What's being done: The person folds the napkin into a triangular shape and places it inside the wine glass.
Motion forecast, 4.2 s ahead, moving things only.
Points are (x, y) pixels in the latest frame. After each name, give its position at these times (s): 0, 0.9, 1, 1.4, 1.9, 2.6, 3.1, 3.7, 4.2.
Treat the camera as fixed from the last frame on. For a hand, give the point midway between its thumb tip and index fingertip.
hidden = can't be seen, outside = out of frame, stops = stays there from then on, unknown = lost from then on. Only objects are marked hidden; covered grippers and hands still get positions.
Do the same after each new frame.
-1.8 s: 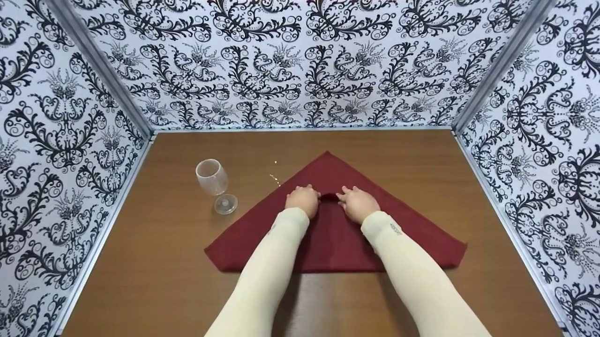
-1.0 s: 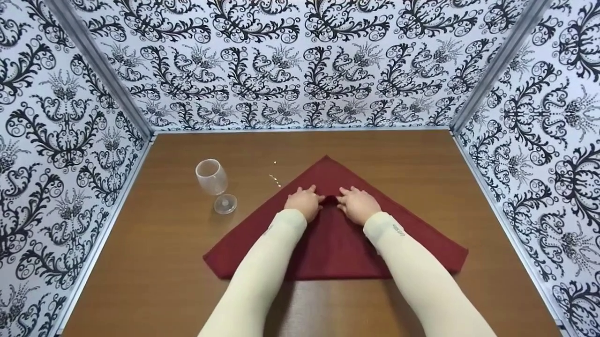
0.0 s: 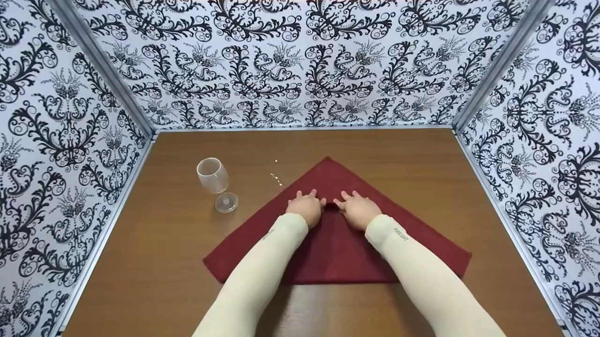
left hand: (324, 205) (323, 200) (323, 201) (323, 207) (322, 202) (322, 192) stops
right hand: (339, 210) (340, 211) (340, 211) (341, 211) (340, 202) (341, 193) stops

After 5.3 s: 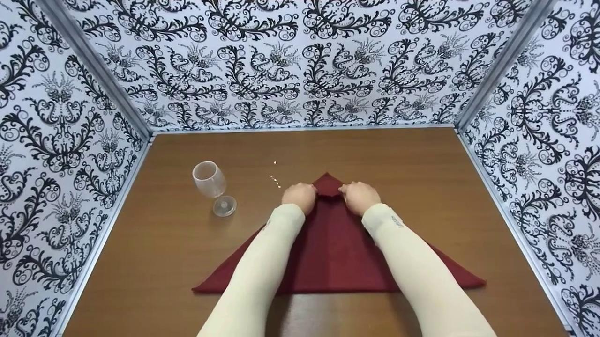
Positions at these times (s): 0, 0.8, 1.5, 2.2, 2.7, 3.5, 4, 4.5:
left hand: (316, 198) (309, 191) (312, 190) (309, 188) (316, 194) unknown

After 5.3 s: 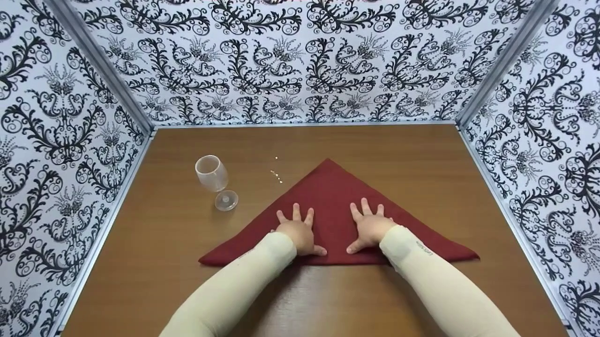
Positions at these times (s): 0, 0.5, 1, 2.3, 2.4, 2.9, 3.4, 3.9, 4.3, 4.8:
dark red cloth napkin: (333, 224) (334, 211) (335, 203) (335, 196) (336, 194) (344, 190) (346, 187) stops
left hand: (321, 233) (324, 221) (325, 212) (315, 214) (315, 213) (320, 205) (312, 198) (304, 196) (304, 194) unknown

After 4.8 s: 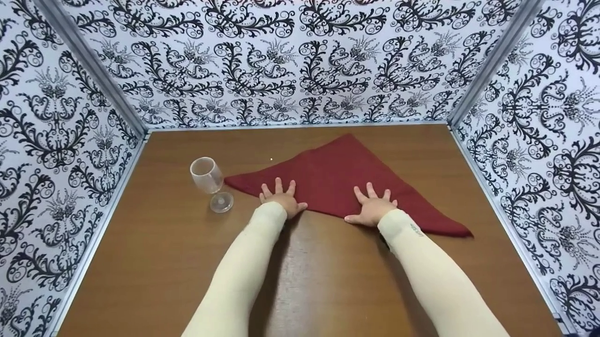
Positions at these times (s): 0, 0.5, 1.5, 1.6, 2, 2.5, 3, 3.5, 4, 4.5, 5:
right hand: (353, 205) (359, 205) (351, 211) (348, 211) (350, 214) (341, 215) (351, 216) (348, 216) (348, 215) (347, 204) (347, 207)

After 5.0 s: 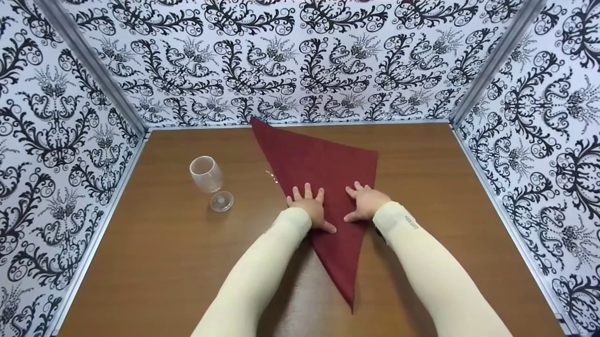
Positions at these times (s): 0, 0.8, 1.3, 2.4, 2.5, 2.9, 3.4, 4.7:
dark red cloth napkin: (332, 187) (329, 186) (327, 186) (319, 188) (319, 189) (322, 190) (325, 191) (329, 194)

